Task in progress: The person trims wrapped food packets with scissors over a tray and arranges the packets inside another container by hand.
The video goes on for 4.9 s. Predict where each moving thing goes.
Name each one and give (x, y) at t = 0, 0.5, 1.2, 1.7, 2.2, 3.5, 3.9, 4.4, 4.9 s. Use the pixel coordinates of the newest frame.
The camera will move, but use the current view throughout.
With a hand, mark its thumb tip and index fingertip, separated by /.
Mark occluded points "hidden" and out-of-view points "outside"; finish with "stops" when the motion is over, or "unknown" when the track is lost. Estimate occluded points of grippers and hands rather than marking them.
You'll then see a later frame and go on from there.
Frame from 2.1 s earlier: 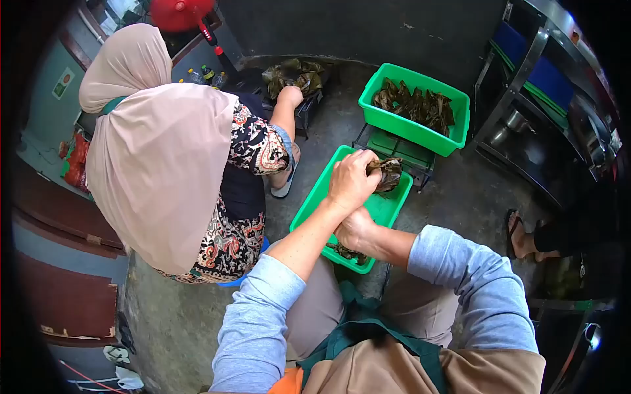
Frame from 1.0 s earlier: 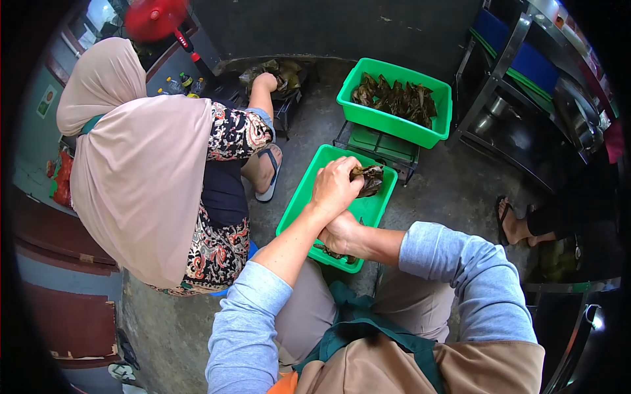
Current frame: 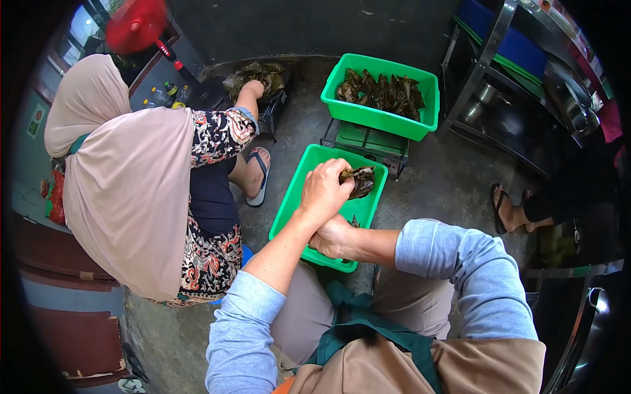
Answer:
leaf-wrapped food packet: (359, 182) (360, 184) (352, 186) (344, 190) (349, 187) (337, 199) (342, 198) (346, 198) (351, 198)
left hand: (348, 179)/(345, 170) (350, 180)/(347, 170) (341, 182)/(338, 173) (333, 185)/(329, 176) (337, 185)/(334, 173) (326, 198)/(325, 190) (331, 195)/(329, 186) (334, 196)/(334, 188) (341, 196)/(340, 188)
right hand: (298, 208)/(296, 210) (298, 208)/(296, 211) (289, 208)/(285, 213) (280, 213)/(278, 220) (285, 213)/(285, 224) (294, 267)/(282, 256) (288, 266)/(273, 254) (307, 258)/(302, 248) (321, 258)/(318, 250)

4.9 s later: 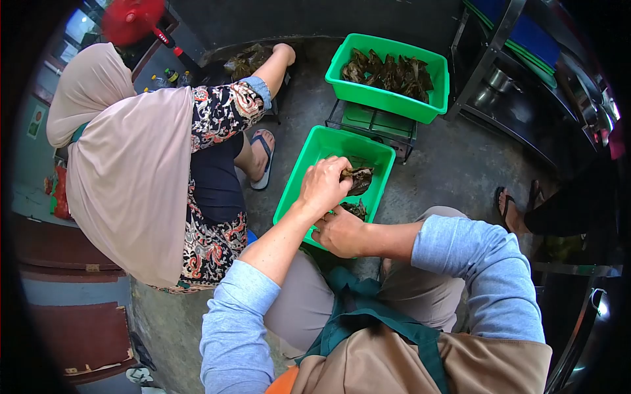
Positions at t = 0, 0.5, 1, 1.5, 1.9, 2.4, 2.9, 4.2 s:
right hand: (326, 243)/(323, 234) (332, 247)/(327, 239) (335, 248)/(329, 240) (335, 247)/(329, 239) (335, 247)/(329, 239) (334, 249)/(329, 241) (320, 258)/(316, 252) (327, 256)/(319, 251)

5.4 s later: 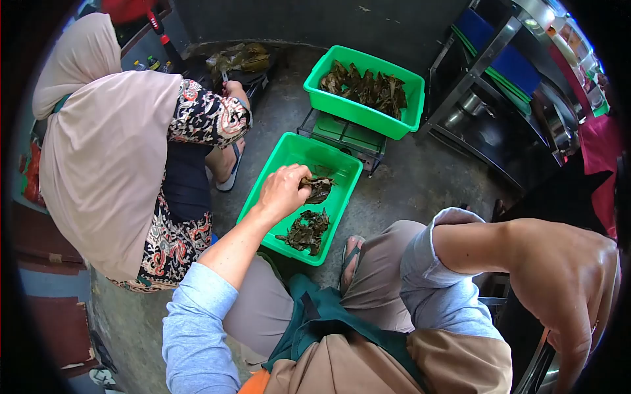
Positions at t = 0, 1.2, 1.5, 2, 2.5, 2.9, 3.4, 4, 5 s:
leaf-wrapped food packet: (317, 190) (321, 190) (323, 191) (323, 189) (327, 193) (326, 193) (326, 191) (327, 189) (317, 167)
left hand: (305, 188)/(305, 178) (310, 188)/(310, 179) (312, 189)/(312, 180) (312, 187)/(313, 179) (315, 191)/(316, 182) (315, 189)/(317, 181) (315, 189)/(317, 180) (317, 188)/(316, 178) (306, 164)/(308, 157)

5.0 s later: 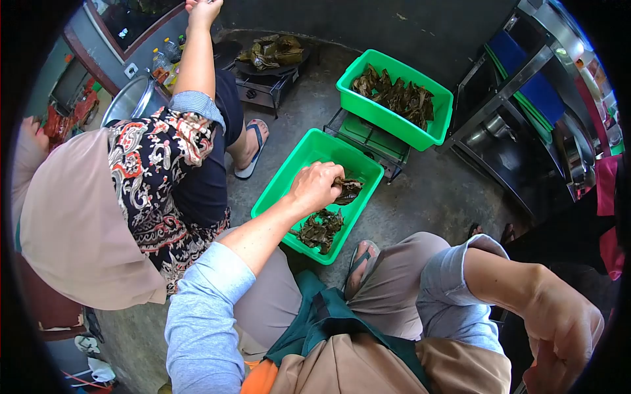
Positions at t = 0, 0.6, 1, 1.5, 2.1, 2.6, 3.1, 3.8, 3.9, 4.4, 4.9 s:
leaf-wrapped food packet: (346, 191) (346, 189) (349, 190) (381, 200) (413, 211) (437, 225) (430, 221) (426, 218) (426, 218) (426, 217) (416, 213)

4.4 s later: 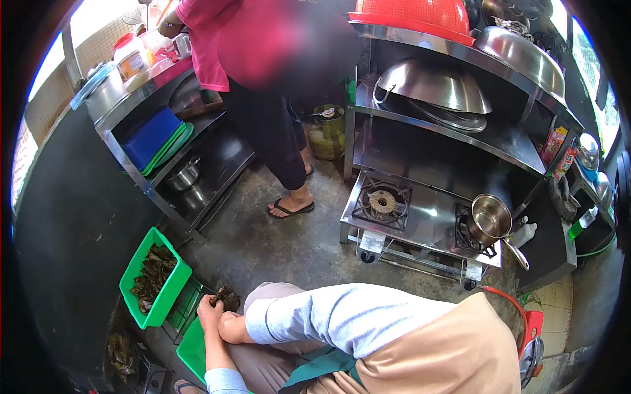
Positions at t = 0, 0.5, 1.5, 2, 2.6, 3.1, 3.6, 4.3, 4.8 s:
leaf-wrapped food packet: (227, 299) (220, 311) (197, 361) (208, 364) (223, 345) (223, 329) (226, 331) hidden hidden
left hand: (217, 302)/(214, 298) (210, 314)/(205, 311) (186, 366)/(178, 363) (197, 370)/(191, 369) (213, 349)/(210, 350) (216, 332)/(214, 334) (221, 335)/(217, 338) (196, 332)/(187, 327) (164, 357)/(171, 340)
right hand: (240, 335)/(237, 331) (243, 351)/(234, 345) (248, 370)/(246, 369) (250, 365)/(249, 364) (244, 364)/(239, 362) (214, 349)/(208, 347) (216, 348)/(208, 347) (188, 372)/(170, 367) outside

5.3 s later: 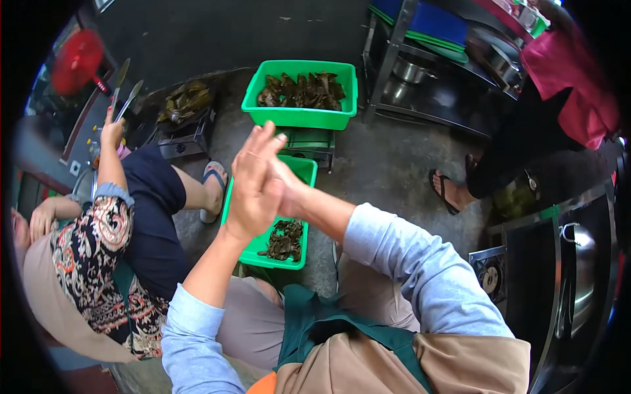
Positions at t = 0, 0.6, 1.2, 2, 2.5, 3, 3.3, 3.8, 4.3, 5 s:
left hand: (278, 183)/(280, 136) (247, 140)/(284, 135) (232, 142)/(250, 122) (227, 148)/(217, 125) (261, 173)/(247, 141) (238, 190)/(259, 149) (255, 198)/(223, 162) (234, 205)/(197, 176) (315, 235)/(291, 201) (322, 276)/(310, 252)
right hand: (264, 142)/(237, 157) (227, 181)/(213, 162) (247, 137)/(250, 121) (253, 175)/(228, 173) (266, 164)/(243, 158) (275, 133)/(258, 129) (279, 144)/(286, 135) (310, 175)/(302, 147) (245, 234)/(216, 250) (247, 216)/(210, 233)

